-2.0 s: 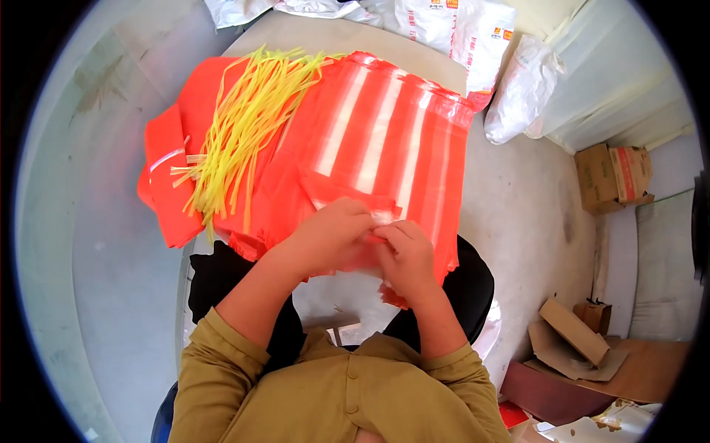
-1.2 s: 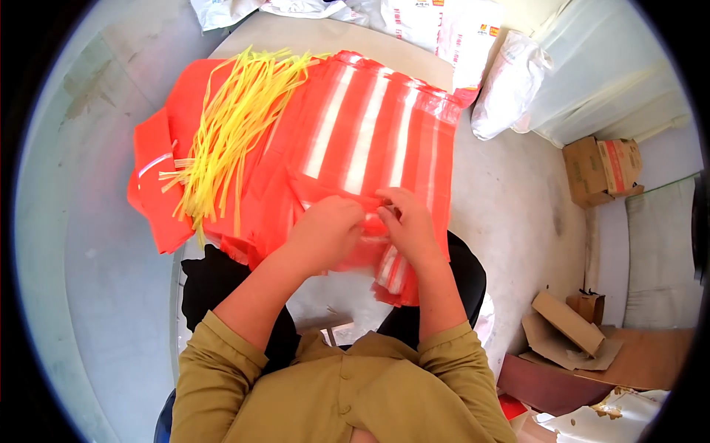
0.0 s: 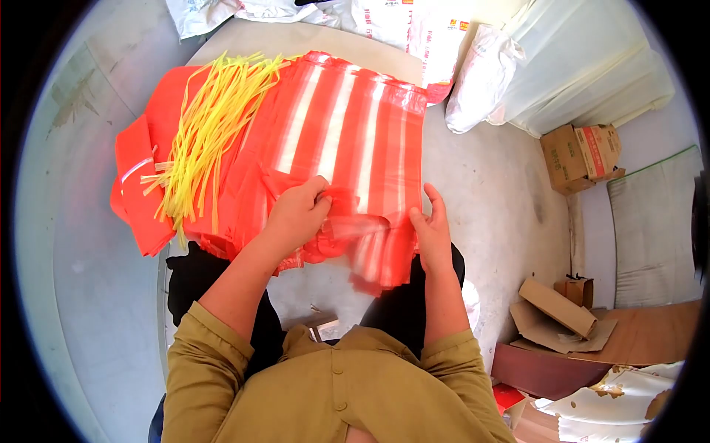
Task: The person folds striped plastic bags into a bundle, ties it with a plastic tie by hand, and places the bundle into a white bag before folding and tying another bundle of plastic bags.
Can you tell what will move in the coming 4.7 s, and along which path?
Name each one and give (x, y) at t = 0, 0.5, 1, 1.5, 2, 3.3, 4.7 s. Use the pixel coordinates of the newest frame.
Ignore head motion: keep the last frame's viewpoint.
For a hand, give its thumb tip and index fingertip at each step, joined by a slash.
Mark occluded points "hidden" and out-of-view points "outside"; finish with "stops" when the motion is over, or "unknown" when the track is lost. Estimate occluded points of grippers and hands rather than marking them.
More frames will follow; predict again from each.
bundle of red and white striped plastic bags: (347, 150) (348, 152) (345, 150) (347, 152) (347, 153) (342, 138) (349, 131)
left hand: (327, 198)/(322, 198) (327, 197)/(322, 197) (326, 195)/(321, 195) (327, 198)/(323, 196) (327, 197)/(322, 196) (327, 226)/(332, 217) (333, 194)/(329, 188)
right hand: (413, 209)/(423, 188) (417, 236)/(430, 210) (419, 197)/(430, 179) (405, 261)/(422, 230) (394, 275)/(396, 260) (364, 194)/(350, 187) (358, 191)/(353, 172)

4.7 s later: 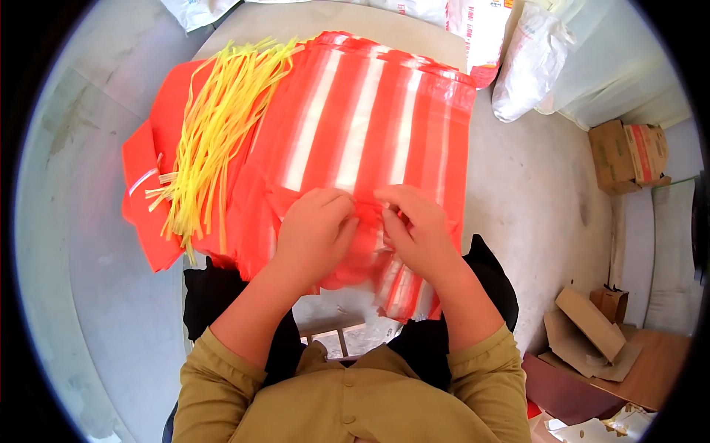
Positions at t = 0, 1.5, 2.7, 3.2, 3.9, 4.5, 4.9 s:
bundle of red and white striped plastic bags: (372, 138) (362, 135) (362, 162) (364, 162) (359, 169) (357, 167) (359, 162)
left hand: (351, 221)/(346, 214) (325, 219)/(338, 193) (292, 219)/(287, 215) (284, 198)/(275, 205) (270, 196)/(269, 193) (275, 232)/(278, 190) (272, 225)/(278, 185)
right hand: (382, 219)/(377, 195) (390, 228)/(375, 208) (396, 214)/(404, 215) (430, 206)/(429, 179) (439, 229)/(437, 214) (447, 233)/(436, 206) (451, 227)/(441, 206)

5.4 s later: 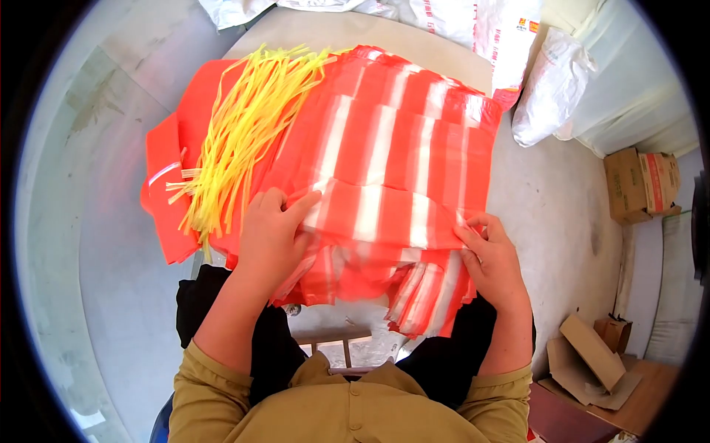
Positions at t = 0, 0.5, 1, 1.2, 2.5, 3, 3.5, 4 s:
bundle of red and white striped plastic bags: (387, 179) (390, 180) (395, 182) (391, 179) (396, 176) (399, 179) (407, 183) (407, 184)
left hand: (300, 230)/(312, 194) (288, 222)/(308, 201) (299, 197)/(300, 188) (304, 174)/(295, 148) (334, 209)/(350, 170) (306, 197)/(316, 172) (368, 201)/(386, 165) (374, 190)/(391, 165)
right hand: (470, 249)/(459, 229) (474, 250)/(464, 228) (483, 218)/(479, 213) (478, 193)/(479, 183) (434, 226)/(425, 184) (482, 226)/(469, 199) (433, 208)/(433, 173) (425, 198)/(415, 170)

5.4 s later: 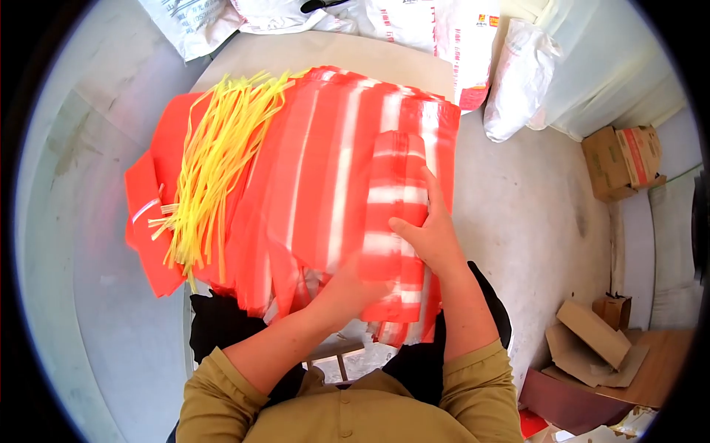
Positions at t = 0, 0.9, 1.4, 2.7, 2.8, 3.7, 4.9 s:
bundle of red and white striped plastic bags: (395, 225) (399, 232) (407, 227) (414, 246) (413, 244) stops
yellow plastic tie: hidden hidden hidden (336, 161) (333, 165) (339, 229) (417, 208)
left hand: (394, 283)/(381, 253) (207, 212)/(201, 198) (209, 213)/(202, 200) (372, 227)/(381, 202) (366, 232)/(371, 219) (379, 238)/(392, 222) (403, 251)/(416, 236)
right hand: (393, 221)/(423, 167) (398, 217)/(420, 162) (403, 216)/(429, 166) (420, 241)/(434, 184) (421, 242)/(433, 184) (460, 241)/(454, 229) (447, 227)/(425, 211)

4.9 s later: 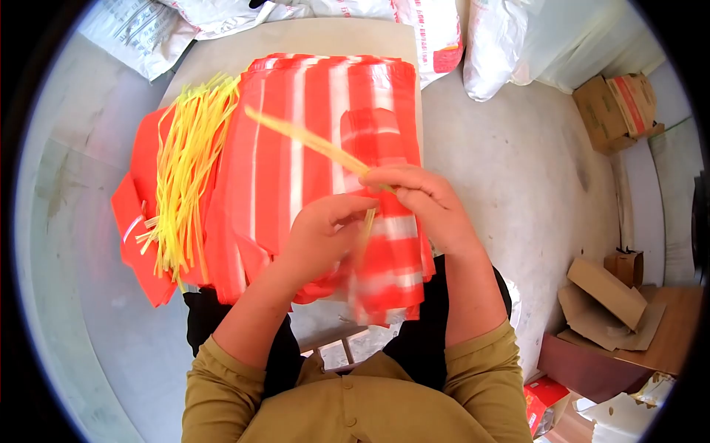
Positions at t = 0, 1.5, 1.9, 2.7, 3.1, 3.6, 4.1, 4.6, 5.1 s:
bundle of red and white striped plastic bags: (384, 213) (384, 213) (384, 213) (384, 213) (384, 213) (384, 213) (370, 216) stops
yellow plastic tie: (366, 177) (363, 206) (372, 205) (371, 202) (373, 202) (365, 206) (354, 207) (364, 203) (362, 210)
left hand: (360, 225)/(373, 208) (364, 210)/(361, 214) (357, 206)/(361, 207) (335, 199)/(326, 204) (338, 205)/(324, 217) (337, 206)/(324, 218) (350, 213)/(345, 207) (354, 213)/(355, 196) (354, 213)/(349, 211)
right hand: (400, 193)/(371, 179) (382, 206)/(374, 196) (392, 212)/(384, 202) (422, 198)/(423, 201) (425, 197)/(426, 204) (386, 188)/(388, 208) (362, 211)/(362, 204) (364, 207)/(366, 198) (367, 210)/(355, 194)

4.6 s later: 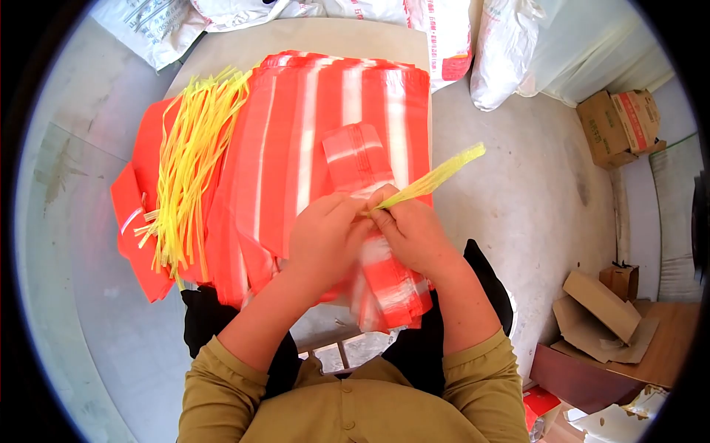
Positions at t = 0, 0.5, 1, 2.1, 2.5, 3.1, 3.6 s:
bundle of red and white striped plastic bags: (377, 221) (374, 223) (374, 225) (374, 224) (349, 241) (358, 232) (383, 238)
yellow plastic tie: (375, 209) (372, 216) (371, 219) (368, 222) (355, 238) (350, 230) (378, 241)
left hand: (364, 219)/(366, 202) (364, 219)/(358, 216) (360, 218)/(361, 217) (357, 233)/(352, 221) (336, 234)/(342, 215) (347, 250)/(348, 229) (370, 275)/(368, 250)
right hand: (374, 213)/(376, 204) (378, 217)/(367, 200) (379, 222)/(377, 208) (401, 212)/(394, 192) (368, 215)/(379, 178) (366, 214)/(383, 168) (386, 192)/(422, 147)

